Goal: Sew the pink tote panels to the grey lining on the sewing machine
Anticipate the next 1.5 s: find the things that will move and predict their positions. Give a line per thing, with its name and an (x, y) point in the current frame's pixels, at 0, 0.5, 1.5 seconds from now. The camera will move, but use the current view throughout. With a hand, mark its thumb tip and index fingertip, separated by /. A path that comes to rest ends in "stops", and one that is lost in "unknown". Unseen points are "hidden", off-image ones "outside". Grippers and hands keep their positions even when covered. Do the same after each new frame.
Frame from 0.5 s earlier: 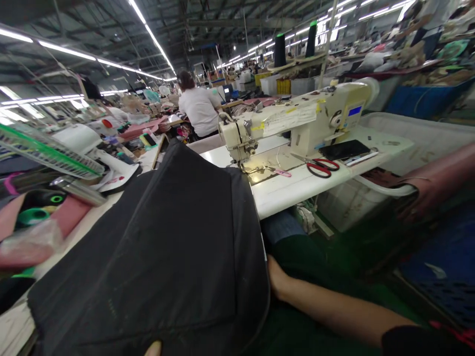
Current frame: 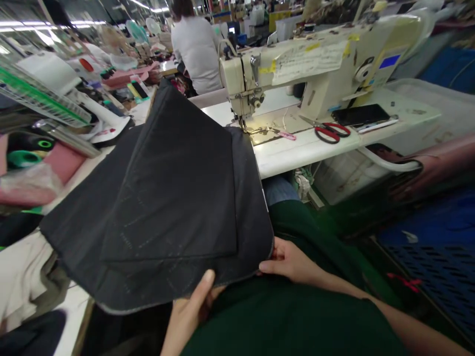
dark grey tote lining panel: (167, 203) (169, 212) (177, 219)
right hand: (259, 269)/(254, 251) (262, 273)/(261, 260) (268, 274)/(270, 271)

